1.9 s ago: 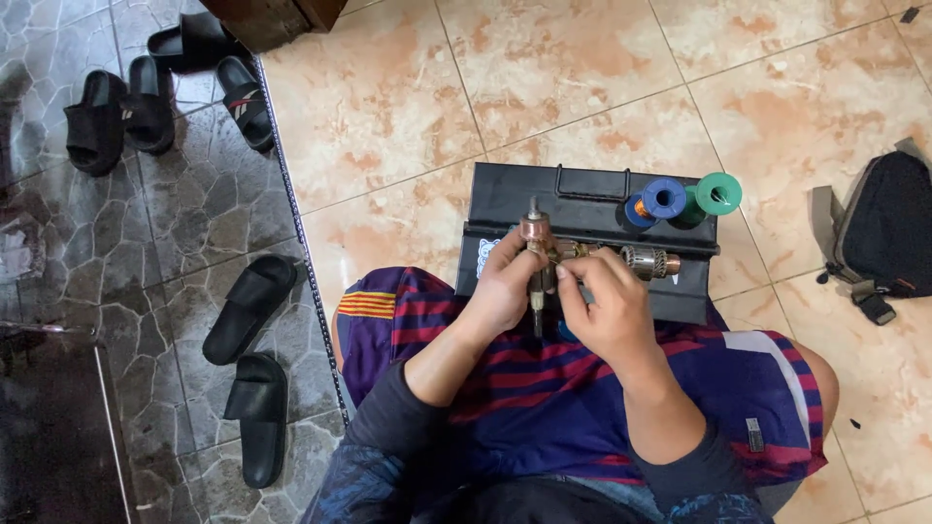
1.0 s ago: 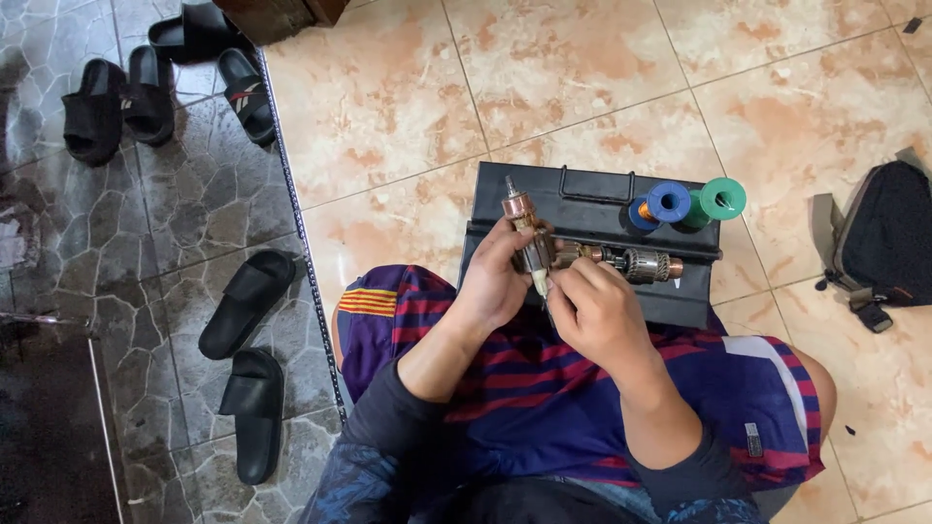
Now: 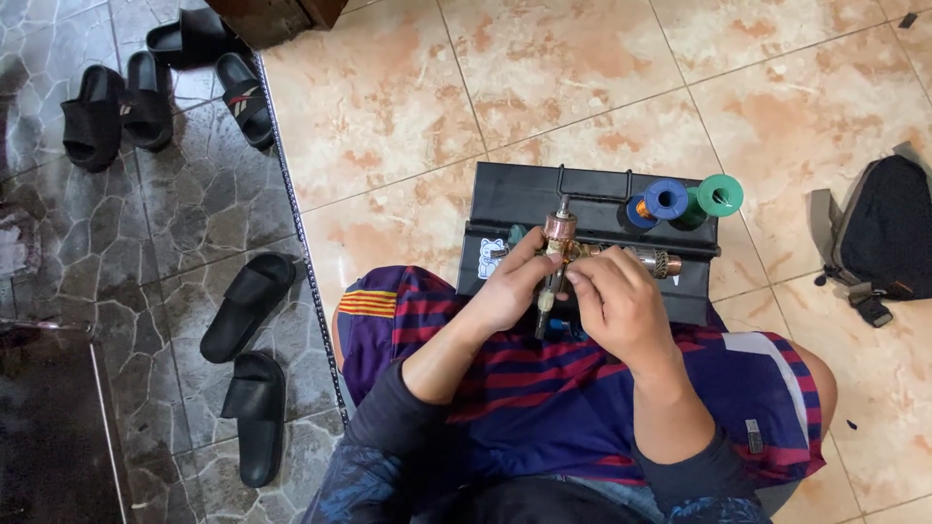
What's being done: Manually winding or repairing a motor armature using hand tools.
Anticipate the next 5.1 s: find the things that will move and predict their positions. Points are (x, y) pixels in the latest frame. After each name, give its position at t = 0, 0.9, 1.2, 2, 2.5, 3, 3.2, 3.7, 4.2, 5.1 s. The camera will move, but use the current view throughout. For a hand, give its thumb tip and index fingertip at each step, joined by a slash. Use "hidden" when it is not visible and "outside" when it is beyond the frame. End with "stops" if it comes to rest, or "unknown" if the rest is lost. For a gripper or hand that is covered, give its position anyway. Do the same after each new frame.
motor armature with copper commutator and white sleeve: (553, 262) (534, 261) (529, 255) (542, 256) (555, 267) (537, 261) (534, 260) (524, 247) (542, 257) (553, 267)
left hand: (557, 250)/(566, 249) (539, 256)/(550, 240) (529, 244)/(537, 228) (545, 250)/(553, 233) (551, 252)/(570, 247) (541, 251)/(550, 244) (537, 251)/(544, 239) (521, 234)/(526, 219) (539, 244)/(555, 230) (557, 265)/(572, 247)
right hand: (572, 271)/(568, 270) (555, 269)/(552, 271) (549, 275)/(546, 279) (559, 279)/(558, 282) (570, 268)/(570, 266) (558, 272)/(554, 271) (552, 273)/(550, 273) (544, 278)/(547, 291) (552, 280)/(556, 291) (568, 261)/(572, 262)

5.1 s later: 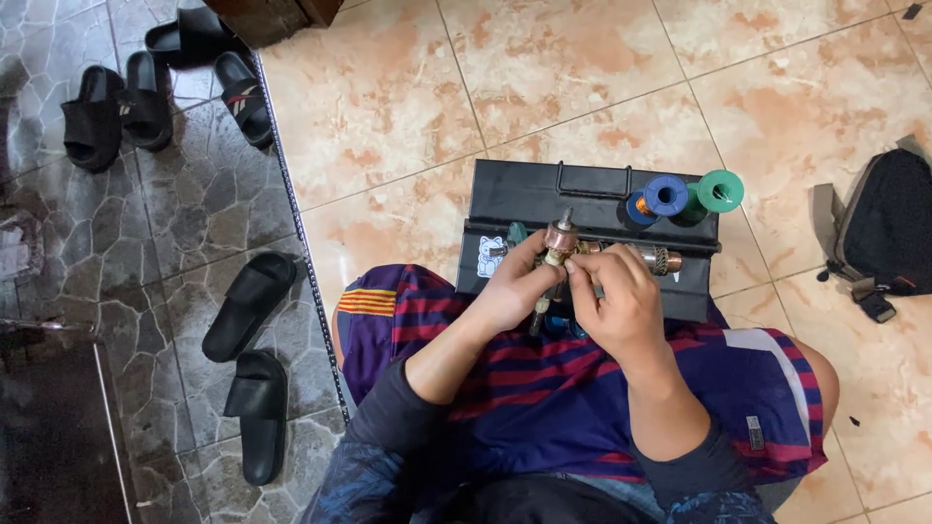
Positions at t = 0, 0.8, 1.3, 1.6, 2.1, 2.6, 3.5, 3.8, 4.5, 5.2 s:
motor armature with copper commutator and white sleeve: (553, 268) (524, 249) (534, 253) (547, 256) (554, 268) (540, 259) (530, 244) (548, 253) (556, 266) (535, 256)
left hand: (558, 266)/(573, 248) (520, 234)/(526, 222) (536, 242)/(544, 226) (548, 253)/(556, 239) (555, 259)/(574, 249) (544, 249)/(551, 237) (528, 232)/(537, 216) (548, 248)/(560, 230) (562, 269)/(575, 256) (536, 247)/(545, 231)
right hand: (569, 262)/(573, 262) (545, 275)/(543, 280) (544, 281)/(551, 296) (559, 276)/(557, 279) (568, 262)/(571, 261) (559, 266)/(559, 266) (549, 285)/(547, 285) (565, 274)/(560, 269) (574, 260)/(575, 258) (555, 268)/(554, 267)

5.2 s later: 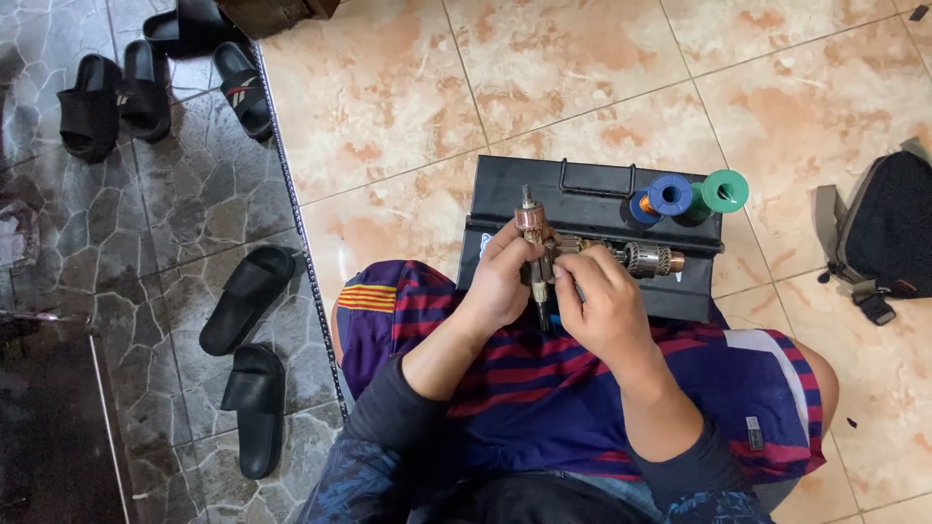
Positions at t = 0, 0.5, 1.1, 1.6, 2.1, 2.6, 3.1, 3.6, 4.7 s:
motor armature with copper commutator and white sleeve: (536, 255) (527, 245) (528, 246) (542, 257) (553, 266) (547, 261) (547, 263) (556, 271) (528, 247)
left hand: (537, 246)/(547, 230) (521, 230)/(528, 217) (525, 234)/(529, 218) (546, 248)/(555, 226) (561, 257)/(574, 236) (557, 257)/(567, 232) (555, 256)/(567, 239) (555, 258)/(574, 248) (536, 239)/(536, 224)
right hand: (557, 267)/(555, 266) (548, 275)/(547, 275) (558, 276)/(559, 275) (562, 273)/(568, 256) (572, 266)/(572, 260) (563, 273)/(562, 269) (559, 278)/(557, 274) (569, 263)/(570, 262) (549, 305)/(558, 269)

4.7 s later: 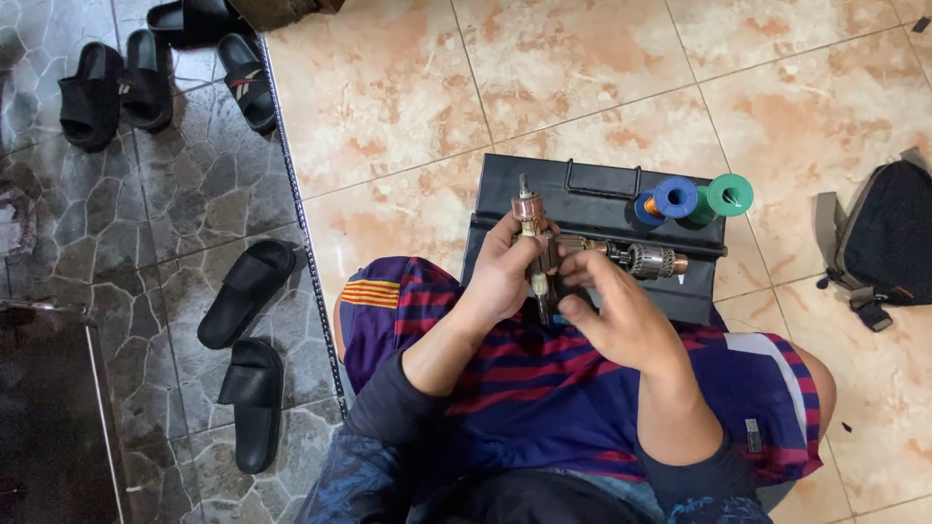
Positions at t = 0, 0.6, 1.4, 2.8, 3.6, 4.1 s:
motor armature with copper commutator and white sleeve: (534, 246) (537, 247) (535, 249) (537, 240) (558, 254) (563, 258)
left hand: (543, 239)/(543, 223) (542, 245)/(548, 230) (538, 243)/(543, 225) (537, 233)/(544, 210) (565, 244)/(573, 235) (565, 259)/(571, 251)
right hand: (555, 305)/(564, 269) (545, 276)/(566, 263) (565, 266)/(556, 263) (553, 278)/(549, 273) (581, 264)/(574, 262) (575, 264)/(580, 259)

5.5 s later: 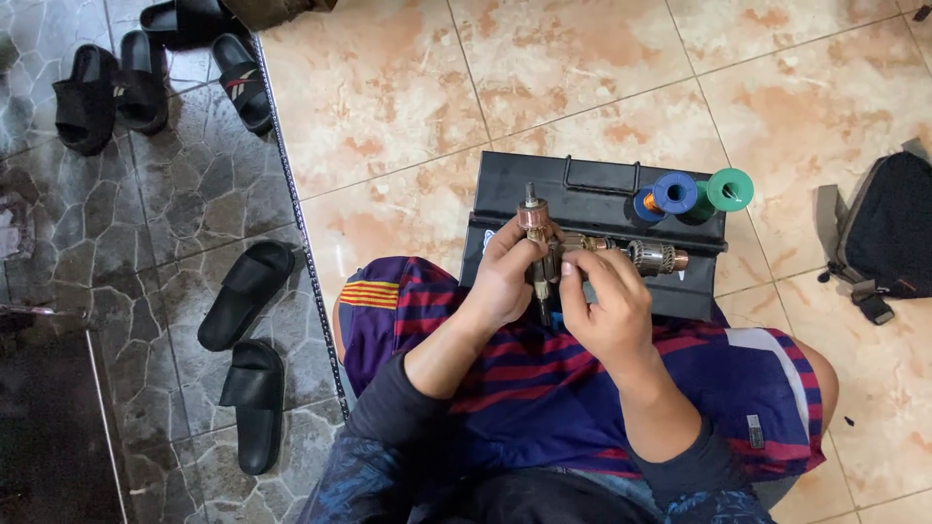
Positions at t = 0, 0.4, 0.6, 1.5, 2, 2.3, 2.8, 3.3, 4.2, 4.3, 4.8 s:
motor armature with copper commutator and white sleeve: (539, 250) (538, 250) (537, 245) (553, 250) (560, 258) (561, 263) (563, 264) (546, 262) (529, 240) (533, 240) (552, 252)
left hand: (541, 243)/(550, 231) (541, 239)/(551, 225) (533, 231)/(540, 215) (558, 234)/(568, 223) (567, 252)/(573, 248) (561, 255)/(576, 246) (558, 259)/(576, 254) (552, 255)/(562, 245) (529, 229)/(535, 212) (530, 231)/(539, 213) (554, 245)/(568, 225)
right hand: (565, 261)/(563, 257) (563, 264)/(556, 260) (562, 266)/(555, 264) (572, 269)/(567, 268) (576, 262)/(576, 259) (580, 261)/(580, 258) (581, 260)/(583, 258) (567, 257)/(570, 256) (551, 272)/(551, 279) (552, 278)/(550, 280) (567, 268)/(565, 265)

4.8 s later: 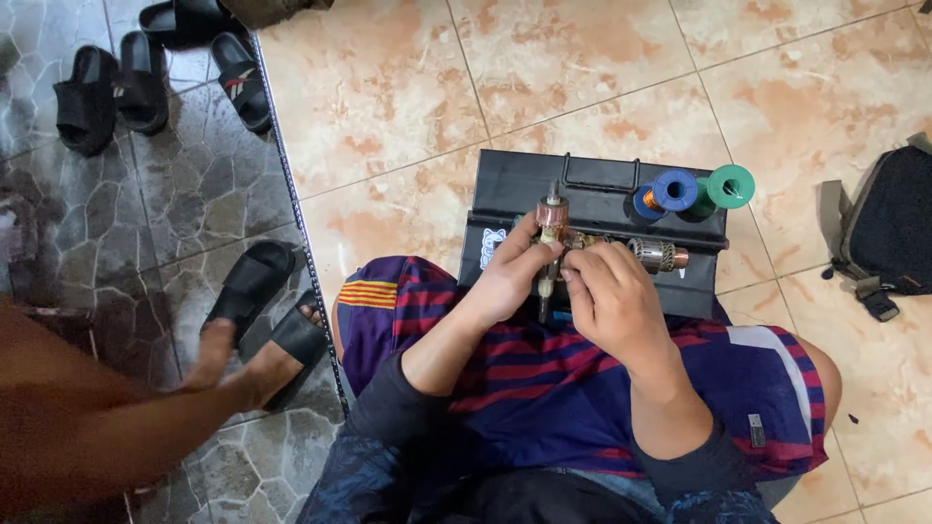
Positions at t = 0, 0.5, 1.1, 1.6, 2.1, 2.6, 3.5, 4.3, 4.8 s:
motor armature with copper commutator and white sleeve: (549, 249) (557, 262) (535, 250) (524, 237) (547, 251) (532, 236) (561, 260) (548, 258) (530, 242)
left hand: (552, 241)/(565, 221) (558, 257)/(576, 250) (537, 246)/(547, 229) (521, 229)/(531, 210) (548, 240)/(563, 228) (526, 220)/(539, 205) (560, 252)/(581, 238) (554, 253)/(562, 240) (529, 233)/(533, 219)
right hand: (564, 264)/(562, 262) (573, 255)/(574, 252) (557, 258)/(556, 261) (544, 274)/(547, 279) (563, 266)/(563, 265) (553, 274)/(552, 271) (576, 258)/(578, 260) (570, 257)/(572, 256) (553, 259)/(550, 259)

